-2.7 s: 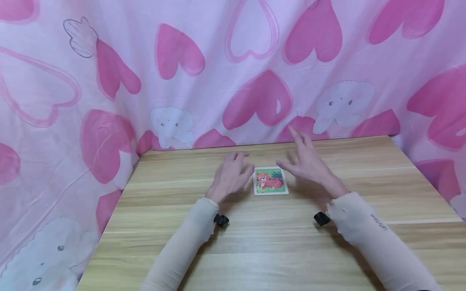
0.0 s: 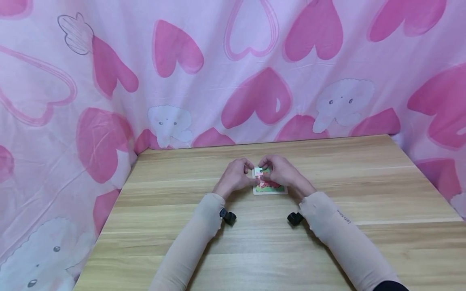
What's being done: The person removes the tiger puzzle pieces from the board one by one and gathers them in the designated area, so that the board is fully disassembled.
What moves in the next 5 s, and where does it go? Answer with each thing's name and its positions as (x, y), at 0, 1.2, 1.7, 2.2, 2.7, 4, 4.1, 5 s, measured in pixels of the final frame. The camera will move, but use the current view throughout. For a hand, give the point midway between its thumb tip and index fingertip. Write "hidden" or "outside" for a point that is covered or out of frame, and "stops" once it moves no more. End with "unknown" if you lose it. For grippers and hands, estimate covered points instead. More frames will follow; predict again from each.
green puzzle piece with tiger ear: (259, 171) (258, 170) (264, 163) (305, 147) (330, 147) (331, 165) stops
right hand: (261, 173) (260, 172) (268, 163) (309, 147) (335, 147) (333, 165) stops

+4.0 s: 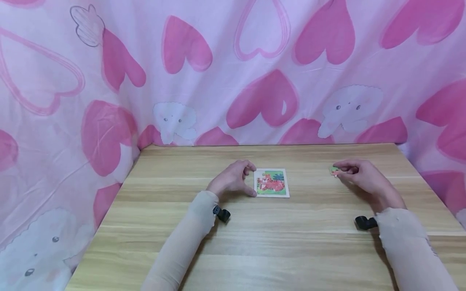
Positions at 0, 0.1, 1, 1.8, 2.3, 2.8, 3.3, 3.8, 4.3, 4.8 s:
right hand: (337, 171) (338, 171) (339, 171) (341, 155) (314, 142) (275, 160) (266, 177) (265, 184) stops

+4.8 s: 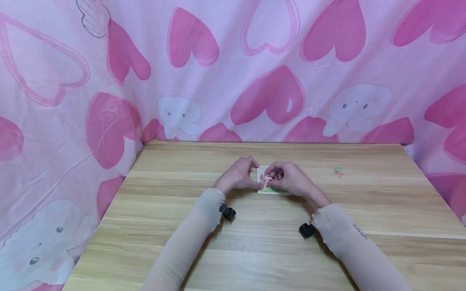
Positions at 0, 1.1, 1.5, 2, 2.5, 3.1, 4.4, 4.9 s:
puzzle piece with tiger face: (267, 179) (287, 160) (313, 152) (333, 153) (342, 171) (341, 181) stops
right hand: (269, 181) (288, 162) (317, 153) (339, 153) (345, 171) (347, 181) (350, 176) (339, 151)

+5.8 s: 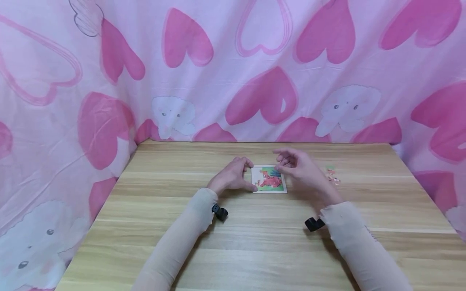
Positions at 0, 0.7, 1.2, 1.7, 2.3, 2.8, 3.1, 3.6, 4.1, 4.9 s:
green puzzle piece with tiger paws: (260, 188) (260, 188) (260, 187) (259, 187) (260, 186) (260, 186) (260, 185) (261, 183) (262, 181) (276, 166)
right hand: (276, 160) (263, 183) (262, 185) (262, 185) (262, 186) (262, 186) (262, 185) (263, 182) (263, 181) (278, 167)

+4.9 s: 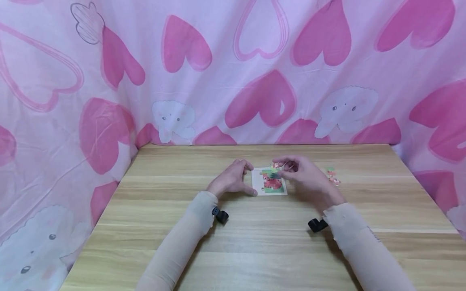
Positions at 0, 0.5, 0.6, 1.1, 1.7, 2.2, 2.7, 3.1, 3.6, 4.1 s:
green puzzle piece with tiger paws: (276, 168) (309, 160) (318, 160) (333, 175) (337, 193) stops
right hand: (278, 169) (312, 161) (320, 160) (337, 177) (342, 193) (342, 194) (341, 195) (342, 193) (343, 179) (321, 158)

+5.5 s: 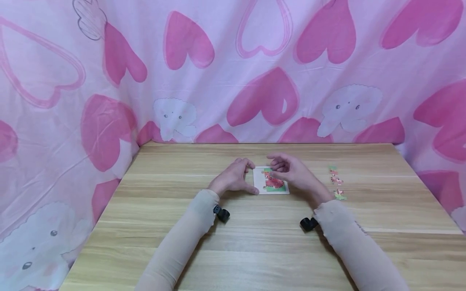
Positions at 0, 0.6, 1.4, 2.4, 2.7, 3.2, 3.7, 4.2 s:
right hand: (271, 167) (267, 173) (265, 178) (265, 177) (265, 178) (265, 177) (266, 177) (267, 173)

